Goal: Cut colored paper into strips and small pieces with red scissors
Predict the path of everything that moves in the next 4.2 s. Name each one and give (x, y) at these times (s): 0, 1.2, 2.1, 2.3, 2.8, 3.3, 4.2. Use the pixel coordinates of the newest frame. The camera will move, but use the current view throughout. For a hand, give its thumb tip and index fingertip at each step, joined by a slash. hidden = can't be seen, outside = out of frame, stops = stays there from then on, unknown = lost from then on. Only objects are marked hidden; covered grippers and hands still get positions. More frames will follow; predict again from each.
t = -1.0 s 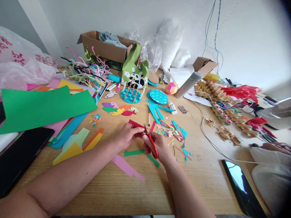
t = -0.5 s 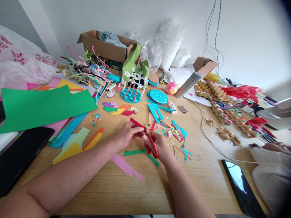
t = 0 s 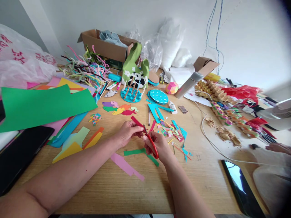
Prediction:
red paper strip: (137, 122) (139, 122) (142, 121) (142, 121) (143, 121) (146, 121) (148, 122)

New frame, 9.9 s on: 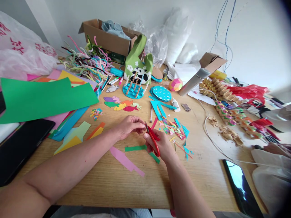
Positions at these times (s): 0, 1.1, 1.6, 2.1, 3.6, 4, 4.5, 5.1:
red scissors: (153, 139) (153, 140) (156, 137) (156, 136) (168, 132) (163, 135) (151, 140) (155, 138)
red paper strip: (155, 135) (155, 135) (158, 132) (159, 132) (157, 127) (154, 129) (139, 112) (134, 111)
left hand: (146, 127)/(145, 127) (145, 127)/(144, 127) (143, 124)/(142, 125) (137, 125)/(137, 129) (150, 131)/(154, 129) (152, 136)/(152, 136) (143, 118)/(141, 116) (140, 116)/(138, 115)
right hand: (141, 135)/(148, 139) (142, 135)/(147, 140) (143, 133)/(151, 137) (145, 132)/(151, 136) (158, 125)/(162, 129) (153, 128)/(160, 131) (140, 135)/(149, 139) (143, 131)/(150, 138)

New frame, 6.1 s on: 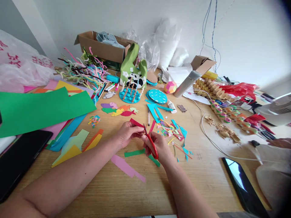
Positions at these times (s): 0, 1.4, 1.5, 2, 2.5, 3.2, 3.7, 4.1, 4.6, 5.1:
red paper strip: (137, 124) (137, 124) (138, 123) (138, 123) (139, 122) (138, 122) (138, 122) (140, 122) (144, 121) (144, 122)

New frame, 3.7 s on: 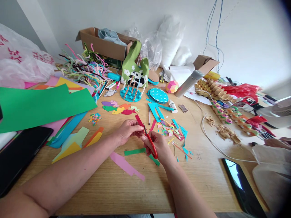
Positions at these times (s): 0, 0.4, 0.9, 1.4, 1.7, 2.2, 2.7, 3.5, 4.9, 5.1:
red paper strip: (139, 121) (140, 121) (144, 120) (145, 121) (146, 121) (147, 122) (150, 124) (151, 125) (152, 131) (152, 132)

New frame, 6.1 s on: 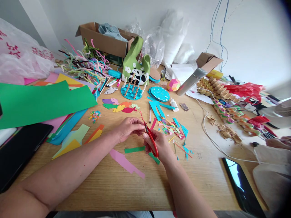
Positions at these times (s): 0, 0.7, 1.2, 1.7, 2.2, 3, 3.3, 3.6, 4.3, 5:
red scissors: (151, 139) (151, 139) (151, 140) (152, 140) (152, 140) (151, 140) (151, 140) (151, 141) (152, 140) (160, 135)
red paper strip: (154, 136) (154, 136) (154, 137) (154, 137) (154, 137) (154, 137) (154, 137) (153, 136) (154, 137) (149, 127)
right hand: (141, 134)/(146, 139) (141, 135)/(148, 140) (139, 136)/(147, 140) (140, 136)/(148, 141) (139, 137)/(147, 141) (140, 136)/(148, 141) (140, 137)/(147, 141) (139, 138)/(147, 141) (141, 136)/(148, 139) (148, 131)/(155, 132)

